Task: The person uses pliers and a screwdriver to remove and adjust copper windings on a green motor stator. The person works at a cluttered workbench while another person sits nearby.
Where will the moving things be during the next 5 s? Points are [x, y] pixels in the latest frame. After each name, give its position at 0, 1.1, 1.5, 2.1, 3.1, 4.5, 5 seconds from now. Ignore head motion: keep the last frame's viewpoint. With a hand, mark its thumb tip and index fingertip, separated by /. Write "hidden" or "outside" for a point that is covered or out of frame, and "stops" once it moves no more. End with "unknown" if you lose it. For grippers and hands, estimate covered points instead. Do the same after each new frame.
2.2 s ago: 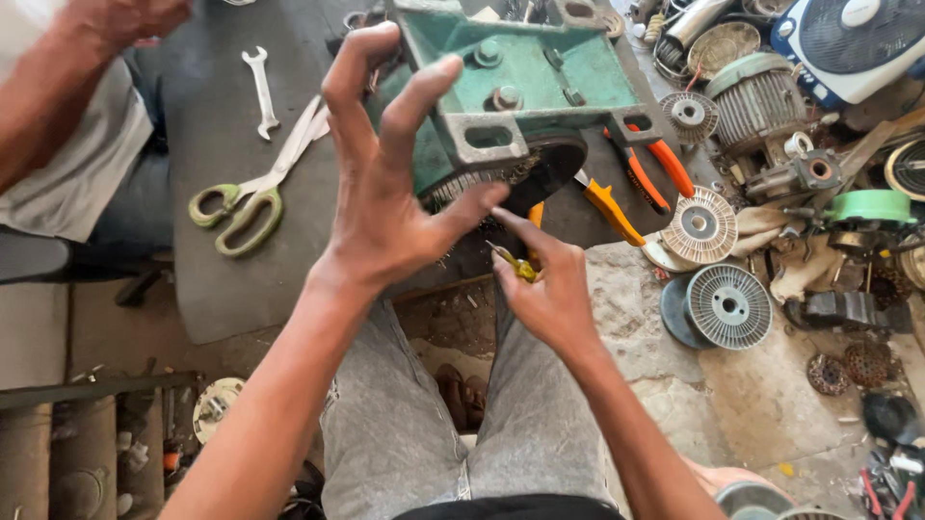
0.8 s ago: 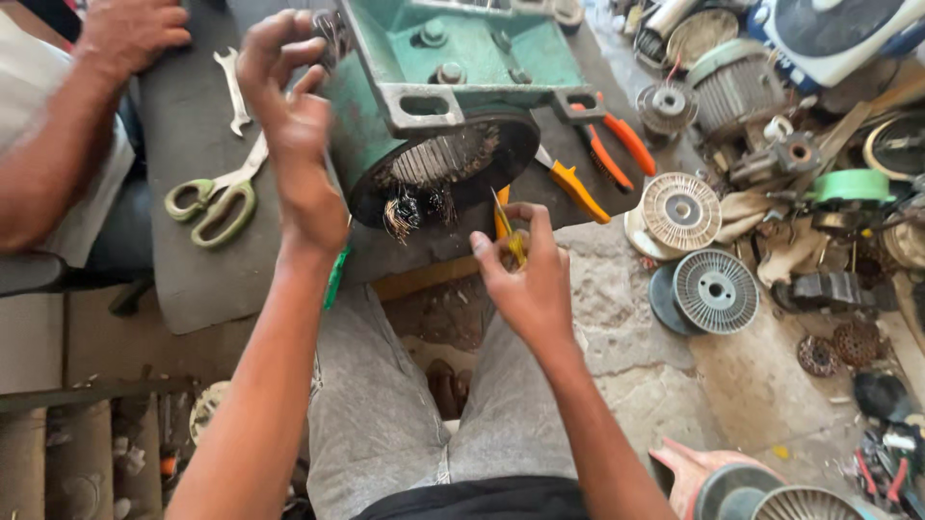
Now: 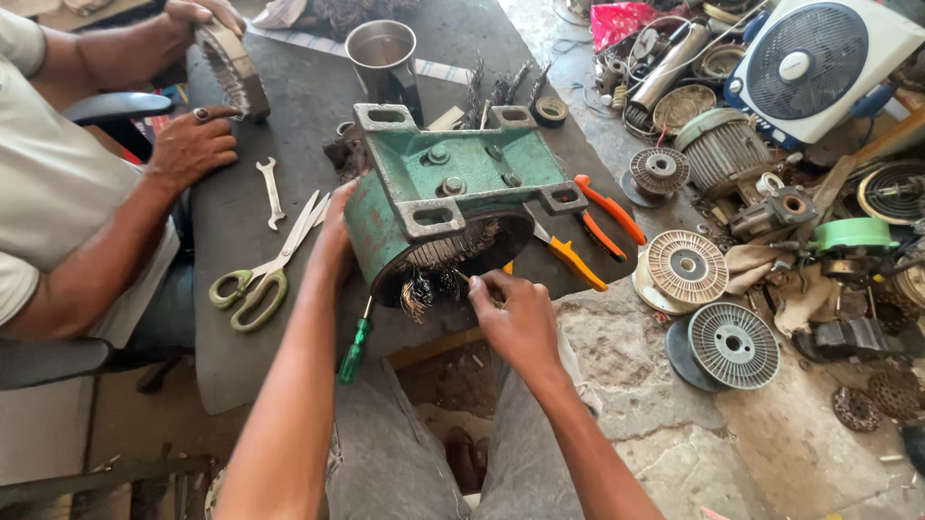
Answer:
green motor stator housing: [451, 202] [463, 192] [467, 190] [470, 189] [448, 190] [464, 187] [465, 186]
small yellow-handled screwdriver: [491, 295] [483, 240] [476, 244] [501, 274] [493, 293] [484, 251] [471, 245]
left hand: [382, 193]/[391, 183] [387, 184]/[393, 188] [406, 208]/[409, 207] [393, 198]/[394, 190] [374, 197]/[385, 197] [401, 196]/[412, 197] [400, 212]/[412, 201]
right hand: [477, 278]/[482, 281] [463, 244]/[463, 255] [450, 237]/[448, 233] [493, 280]/[498, 265] [478, 281]/[479, 274] [458, 249]/[454, 250] [450, 238]/[448, 245]

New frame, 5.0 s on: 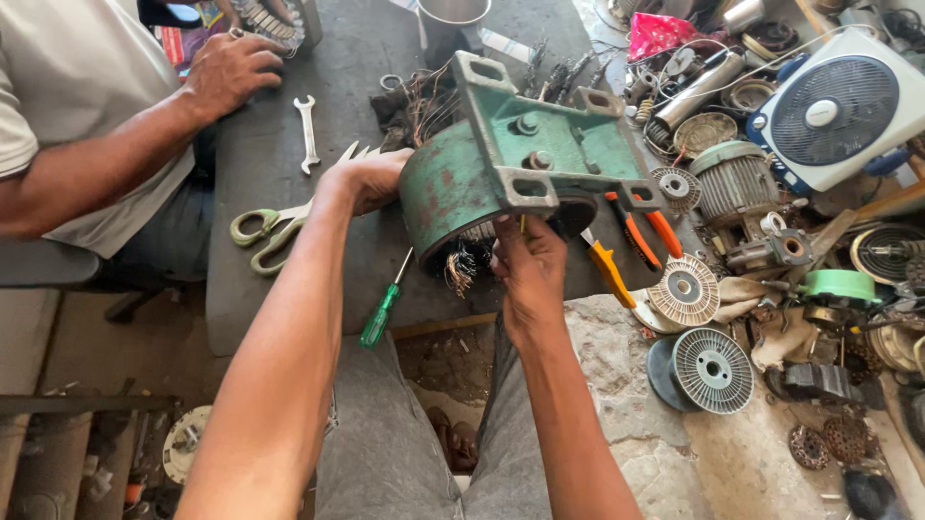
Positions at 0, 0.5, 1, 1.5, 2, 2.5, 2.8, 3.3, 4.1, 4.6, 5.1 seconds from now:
green motor stator housing: [513, 166] [505, 167] [495, 167] [495, 167] [496, 166] [514, 166] [515, 167] [514, 171] [508, 171] [495, 170] [487, 170]
small yellow-handled screwdriver: [522, 227] [540, 270] [529, 277] [527, 280] [549, 267] [536, 250] [542, 239] [555, 241] [523, 232] [538, 325] [553, 335]
left hand: [440, 181]/[449, 172] [437, 169]/[437, 154] [427, 160]/[434, 166] [427, 162]/[431, 169] [427, 162]/[431, 168] [440, 160]/[447, 155] [441, 160]/[441, 164] [450, 169]/[456, 169] [433, 200]/[449, 179] [429, 172]/[437, 162] [428, 152]/[441, 158]
right hand: [502, 215]/[496, 222] [538, 274]/[528, 256] [517, 269]/[522, 253] [514, 269]/[516, 257] [508, 256]/[525, 254] [513, 227]/[519, 252] [521, 218]/[515, 232] [526, 220]/[520, 234] [481, 227]/[506, 233] [502, 308]/[515, 285] [527, 321]/[533, 306]

